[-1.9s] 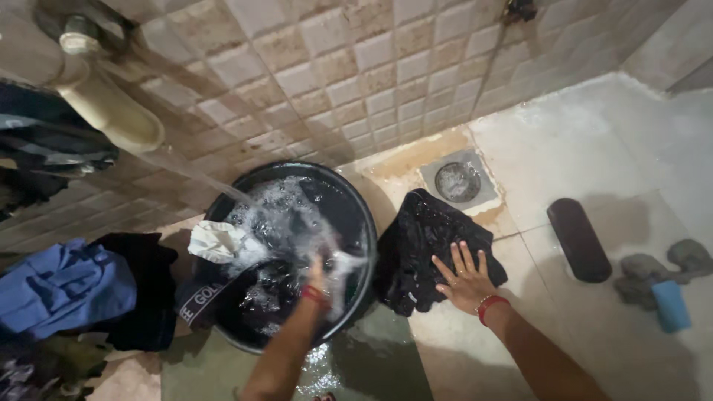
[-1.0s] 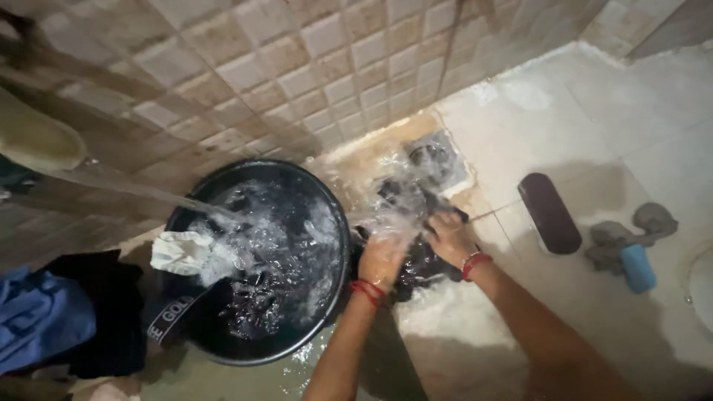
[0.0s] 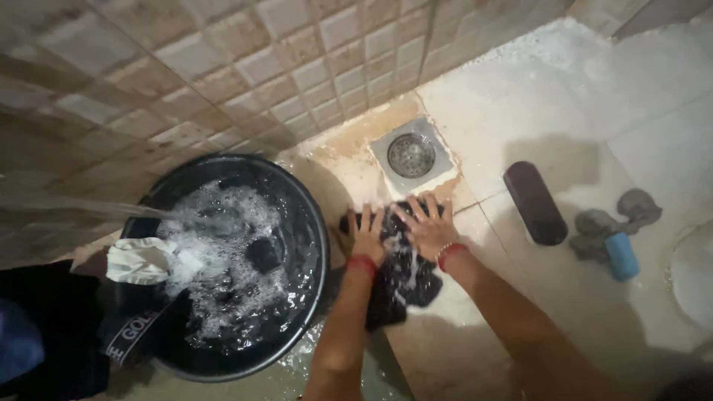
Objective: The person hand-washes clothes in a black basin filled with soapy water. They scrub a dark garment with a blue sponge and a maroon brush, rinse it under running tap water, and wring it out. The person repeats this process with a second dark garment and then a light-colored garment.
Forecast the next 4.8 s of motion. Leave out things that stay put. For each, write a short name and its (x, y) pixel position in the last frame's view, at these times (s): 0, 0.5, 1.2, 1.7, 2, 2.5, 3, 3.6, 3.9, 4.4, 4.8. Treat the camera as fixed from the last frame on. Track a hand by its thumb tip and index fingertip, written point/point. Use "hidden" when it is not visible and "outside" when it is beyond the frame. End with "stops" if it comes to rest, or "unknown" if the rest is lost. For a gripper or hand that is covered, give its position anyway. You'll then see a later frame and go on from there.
dark maroon garment: (399, 258) (413, 314) (324, 333) (220, 292) (227, 252) (243, 266) (133, 274) (251, 260) (227, 282) (234, 259) (257, 275)
left hand: (399, 246)/(387, 209) (421, 334)/(413, 325) (306, 355)/(303, 321) (204, 372)/(201, 347) (230, 337)/(227, 301) (251, 336)/(256, 321) (7, 342)/outside (258, 328)/(259, 314) (148, 337)/(143, 328) (182, 296)/(188, 286) (239, 332)/(235, 316)
right hand: (410, 241)/(398, 213) (419, 332)/(413, 313) (367, 353)/(325, 319) (274, 309)/(265, 308) (277, 291)/(253, 276) (285, 274)/(277, 264) (115, 184)/(102, 179) (287, 292)/(285, 271) (245, 248)/(235, 210) (246, 234)/(247, 232) (292, 277)/(295, 272)

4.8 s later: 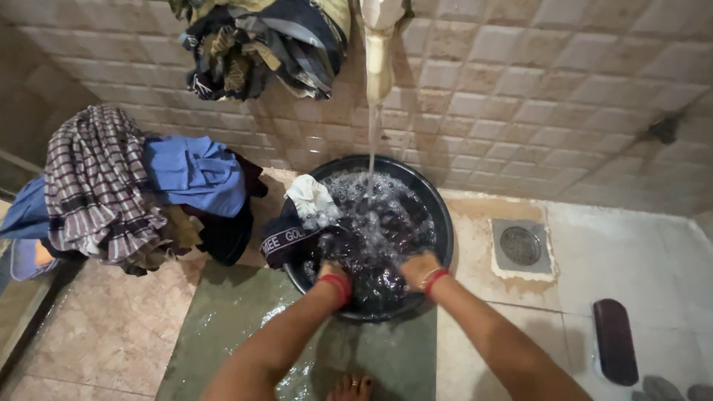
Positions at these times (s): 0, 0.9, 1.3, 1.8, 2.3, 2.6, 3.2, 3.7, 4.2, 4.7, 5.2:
dark maroon garment: (374, 258) (269, 271) (295, 260) stops
grey-beige sock: (657, 391) (657, 391) (657, 391) (657, 391) (647, 390) (592, 397) (527, 335) (524, 328) (503, 324) (456, 303) (433, 341)
grey-beige sock: (707, 398) (707, 398) (707, 398) (707, 398) (707, 398) outside (568, 335) (640, 359) (655, 369) (614, 375) (580, 384)
left hand: (341, 289)/(341, 276) (237, 285)/(215, 281) (280, 284)/(271, 268) (438, 308)/(437, 277) (410, 311)/(406, 288) (419, 315)/(410, 292) (482, 344)/(484, 318) (511, 362)/(510, 347) (451, 341)/(450, 340) (386, 308)/(393, 300) (479, 353)/(481, 347)
right hand: (415, 273)/(416, 272) (435, 294)/(435, 270) (451, 327)/(445, 303) (572, 348)/(585, 327) (645, 388)/(662, 381) outside/(597, 399) (577, 350)/(568, 322) (673, 367)/(652, 347) (705, 386)/(686, 366) (664, 388)/(650, 377) (612, 377)/(587, 368)

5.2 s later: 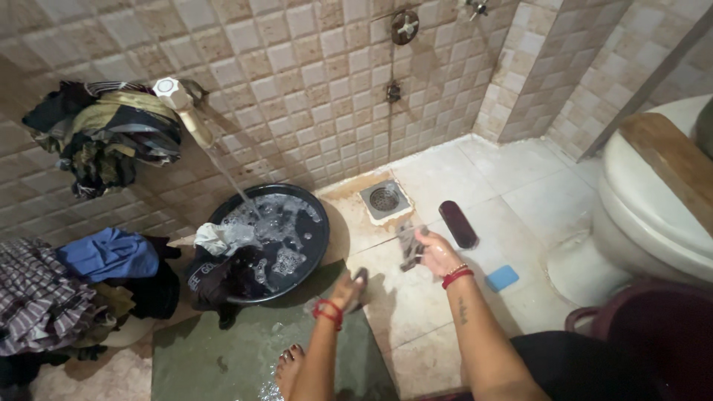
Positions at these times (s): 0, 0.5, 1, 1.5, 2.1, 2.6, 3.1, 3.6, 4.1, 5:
grey-beige sock: (356, 292) (361, 295) (361, 295) (361, 295) (361, 295) (361, 295) (361, 295) (363, 294) (377, 277) (395, 247)
grey-beige sock: (411, 247) (379, 245) (363, 248) (377, 249) (390, 243) (401, 242) (408, 248) (409, 255) stops
left hand: (355, 266)/(357, 262) (334, 253)/(333, 255) (302, 254)/(308, 246) (372, 249)/(372, 243) (380, 268)/(369, 236) (376, 243)/(373, 242) (366, 269)/(366, 262) (359, 273)/(356, 274) (369, 267)/(365, 267) (350, 264)/(348, 260)
right hand: (418, 231)/(407, 235) (403, 230)/(396, 228) (416, 247)/(421, 245) (382, 254)/(381, 243) (396, 237)/(390, 226) (441, 223)/(428, 208) (420, 299)/(410, 294) (406, 266)/(403, 263) (391, 247)/(388, 247) (418, 192)/(417, 194)

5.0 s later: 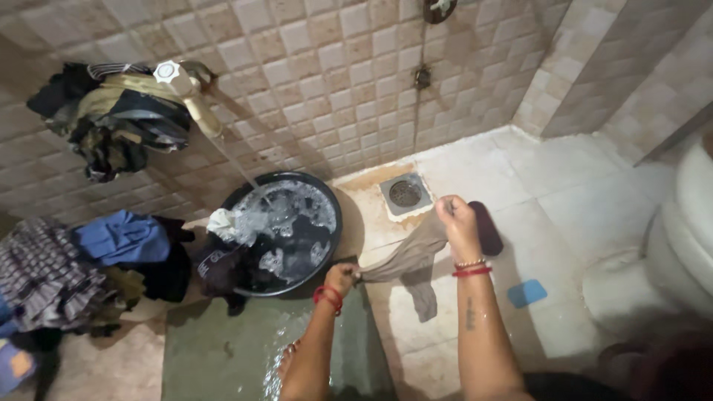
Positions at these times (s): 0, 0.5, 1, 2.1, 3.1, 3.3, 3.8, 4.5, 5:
grey-beige sock: (410, 252) (397, 256) (397, 256) (390, 270) (387, 268) (391, 263) (388, 263) (391, 261) (390, 256)
grey-beige sock: (419, 284) (419, 284) (419, 284) (410, 272) (406, 266) (415, 257) (409, 255) (412, 247) (412, 250)
blue soap bar: (526, 293) (526, 293) (526, 293) (396, 246) (408, 207) (376, 271) (436, 225) (445, 228) (424, 236)
left hand: (360, 267)/(358, 262) (324, 225)/(326, 218) (406, 265)/(410, 258) (381, 330)/(386, 314) (379, 326)/(385, 310) (378, 326)/(384, 310) (385, 319)/(383, 303) (383, 305)/(387, 296) (389, 304)/(387, 299)
right hand: (439, 202)/(437, 204) (399, 306)/(399, 303) (484, 262)/(499, 260) (396, 257)/(390, 250) (402, 221)/(399, 215) (386, 268)/(376, 261) (433, 231)/(431, 225) (438, 227)/(438, 224) (430, 226)/(424, 216)

